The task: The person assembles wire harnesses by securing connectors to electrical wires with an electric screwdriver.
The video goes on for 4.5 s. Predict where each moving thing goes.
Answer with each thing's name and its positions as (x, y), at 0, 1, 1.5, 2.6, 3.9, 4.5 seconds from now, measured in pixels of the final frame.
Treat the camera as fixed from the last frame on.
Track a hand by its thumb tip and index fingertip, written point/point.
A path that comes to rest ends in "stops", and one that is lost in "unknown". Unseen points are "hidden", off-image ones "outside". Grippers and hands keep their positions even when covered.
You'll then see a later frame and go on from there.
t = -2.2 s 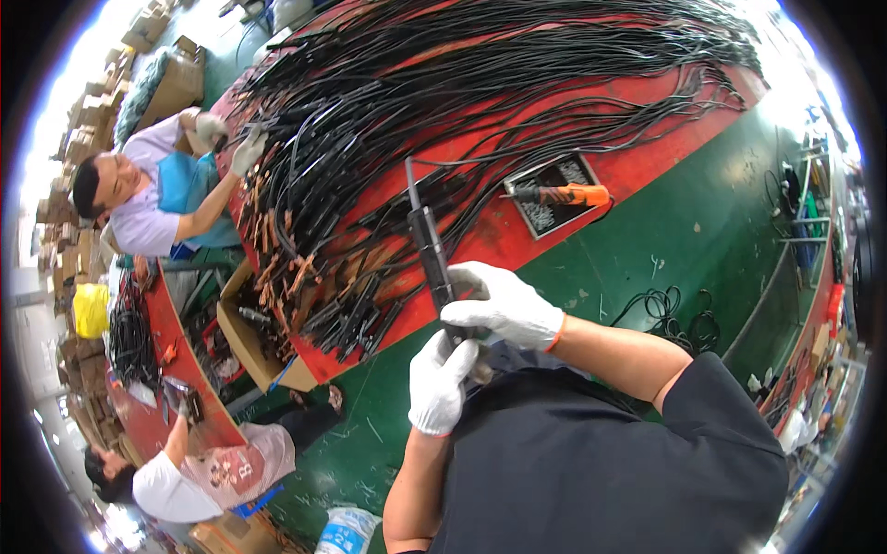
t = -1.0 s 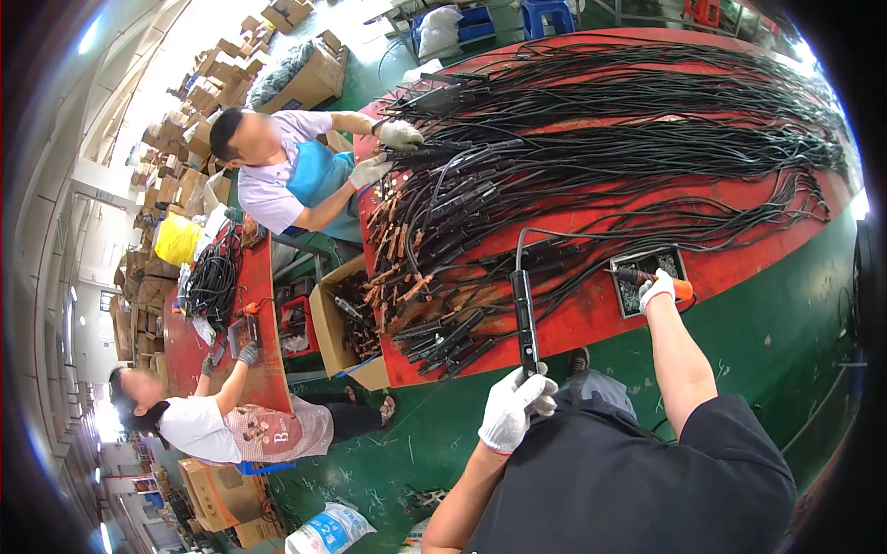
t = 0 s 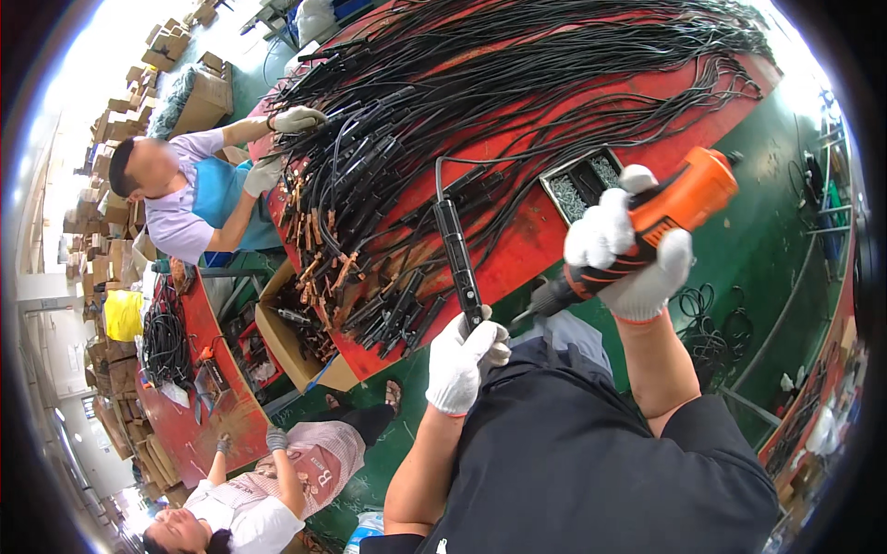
orange and black electric screwdriver: (643, 229) (589, 268) (585, 287) (524, 229) (621, 256) (605, 265)
black electrode holder with cable: (459, 263) (462, 269) (465, 271) (478, 275) (459, 291) (462, 285)
left hand: (487, 326)/(489, 313) (493, 328)/(498, 322) (494, 326)/(502, 322) (501, 341)/(503, 330) (440, 302)/(476, 313) (441, 299)/(478, 311)
right hand: (682, 230)/(630, 177) (538, 303)/(545, 244) (501, 313)/(506, 290) (512, 239)/(485, 221) (609, 261)/(599, 213) (588, 274)/(584, 225)

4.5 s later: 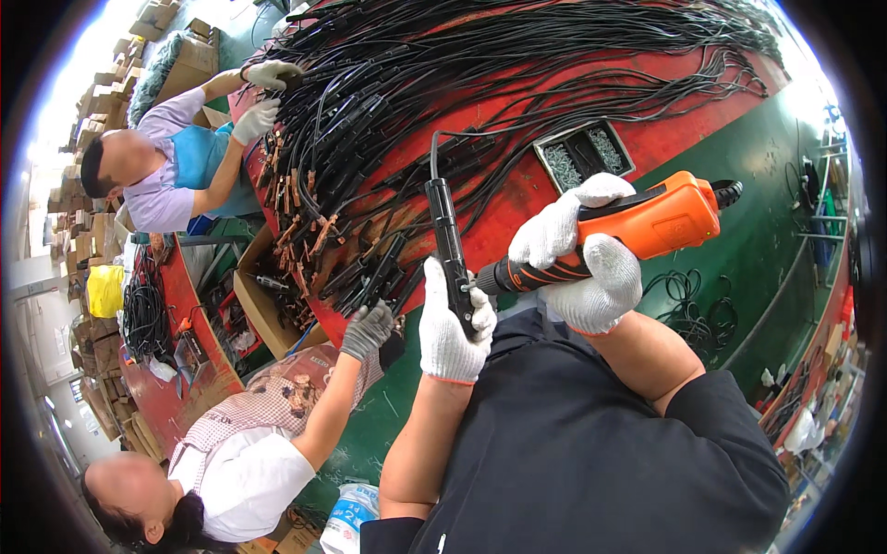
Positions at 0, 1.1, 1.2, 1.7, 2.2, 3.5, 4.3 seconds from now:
orange and black electric screwdriver: (617, 235) (615, 243) (617, 243) (623, 275) (642, 215) (604, 183) (592, 172)
black electrode holder with cable: (449, 249) (454, 252) (451, 254) (458, 257) (444, 278) hidden (376, 286)
left hand: (426, 264)/(465, 279) (431, 267)/(463, 290) (430, 269)/(464, 295) (434, 270)/(470, 287) (447, 299)/(449, 312) (352, 285)/(336, 286) (396, 296)/(383, 293)
right hand: (597, 244)/(595, 188) (545, 248)/(562, 212) (541, 253)/(565, 223) (550, 275)/(571, 237) (658, 191)/(650, 177) (597, 161)/(595, 174) (596, 152)/(594, 164)

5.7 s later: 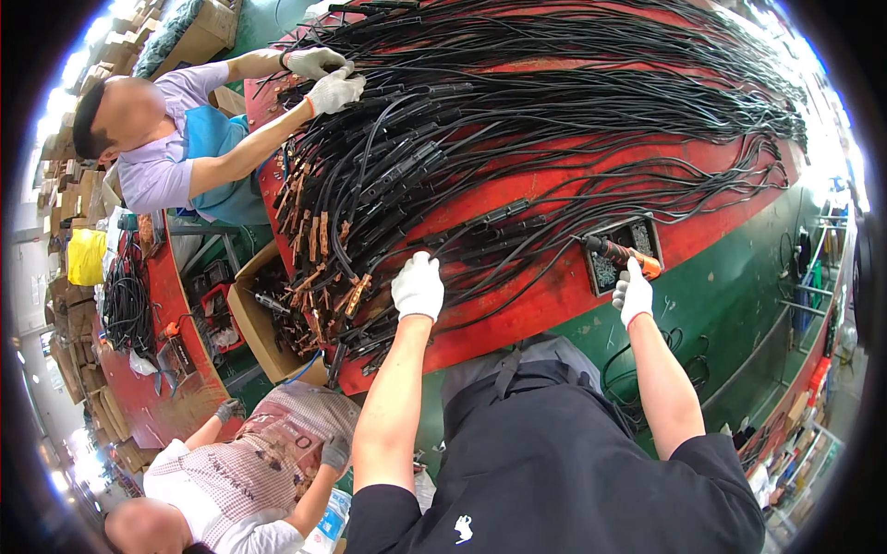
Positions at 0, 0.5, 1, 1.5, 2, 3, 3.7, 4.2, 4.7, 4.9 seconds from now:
black electrode holder with cable: hidden hidden (487, 297) (474, 283) (497, 265) (492, 259) (465, 321) (459, 332) stops
left hand: (435, 262)/(424, 260) (470, 254)/(459, 248) (479, 338)/(469, 324) (464, 322)/(465, 330) (486, 332)/(470, 314) (457, 398)/(455, 383) (434, 387)/(423, 370) (443, 379)/(429, 364) (448, 381)/(431, 365) (452, 378)/(427, 357)
right hand: (632, 257)/(628, 278) (584, 253)/(576, 268) (530, 219)/(521, 228) (493, 230)/(484, 248) (511, 214)/(507, 237) (475, 243)/(463, 251) (469, 284)/(464, 298) (451, 315)/(449, 320) (450, 325)/(449, 326) (447, 331)/(449, 330)

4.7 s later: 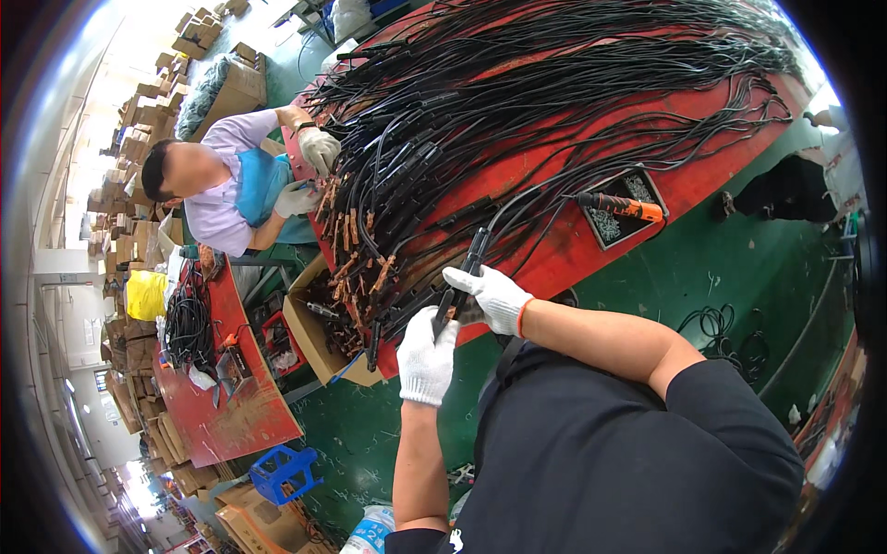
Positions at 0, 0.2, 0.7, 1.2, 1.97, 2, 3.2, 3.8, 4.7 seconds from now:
black electrode holder with cable: (463, 280) (463, 280) (468, 277) (483, 269) (522, 267) (526, 268) (545, 242) (545, 247) (528, 251)
left hand: (453, 324)/(437, 311) (456, 321)/(433, 303) (470, 312)/(447, 295) (470, 318)/(457, 284) (498, 291)/(512, 300) (507, 291)/(517, 296) (509, 235)/(522, 233) (510, 237)/(521, 232) (529, 306)/(540, 307)
right hand: (448, 270)/(454, 279) (445, 275)/(454, 282) (449, 278)/(453, 285) (472, 248)/(476, 261) (512, 231)/(509, 223) (518, 222)/(520, 222) (550, 184)/(529, 184) (550, 186)/(529, 191) (523, 240)/(526, 248)

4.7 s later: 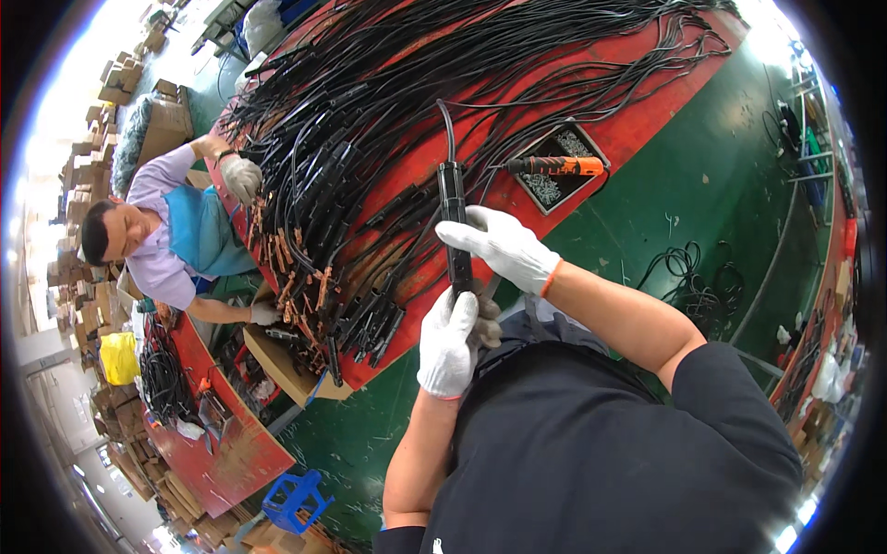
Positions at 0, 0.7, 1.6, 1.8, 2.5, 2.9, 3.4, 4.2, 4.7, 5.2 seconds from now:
black electrode holder with cable: (456, 235) (467, 260) (473, 247) (466, 248) (447, 254) (445, 254) (442, 246) (444, 252) (456, 243) (466, 245)
left hand: (468, 295)/(482, 292) (486, 327)/(492, 318) (492, 321)/(498, 315) (489, 318)/(494, 313) (467, 313)/(474, 304) (463, 311)/(472, 305) (458, 305)/(471, 299) (459, 310)/(470, 305) (475, 304)/(481, 293) (486, 309)/(490, 298)
right hand: (445, 226)/(455, 232) (463, 282)/(467, 291) (472, 275)/(471, 282) (464, 277)/(468, 284) (542, 197)/(540, 198) (535, 199)/(535, 200) (535, 201)/(535, 201) (536, 200)/(533, 196) (512, 239)/(508, 225) (486, 282)/(480, 268)

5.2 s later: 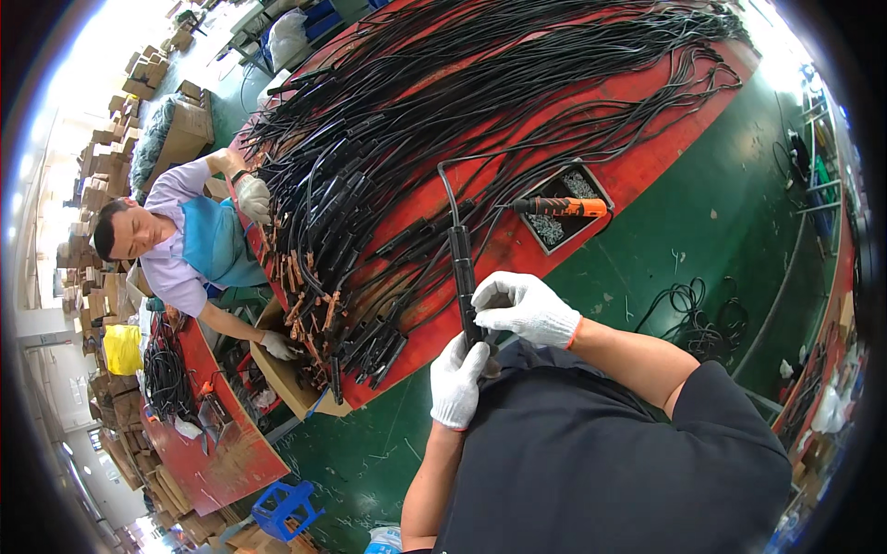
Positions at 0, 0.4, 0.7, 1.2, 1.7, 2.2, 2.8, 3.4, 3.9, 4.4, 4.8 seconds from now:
black electrode holder with cable: (466, 284) (468, 285) (473, 288) (456, 289) (462, 289) (467, 281) (485, 278) (475, 282) (474, 286) (480, 280) (462, 267)
left hand: (481, 345)/(485, 334) (486, 345)/(486, 333) (487, 348)/(491, 341) (468, 345)/(476, 335) (478, 348)/(484, 337) (487, 341)/(490, 329) (503, 337)/(503, 322) (493, 337)/(500, 330) (489, 343)/(495, 329) (497, 344)/(501, 330) (479, 330)/(486, 323)
right hand: (482, 320)/(477, 307) (481, 321)/(477, 306) (475, 321)/(479, 292) (516, 274)/(519, 267) (510, 243)/(511, 241) (500, 313)/(485, 307) (498, 334)/(492, 326) (487, 336)/(492, 324) (494, 321)/(492, 311) (490, 331)/(496, 313) (489, 296)/(490, 288)

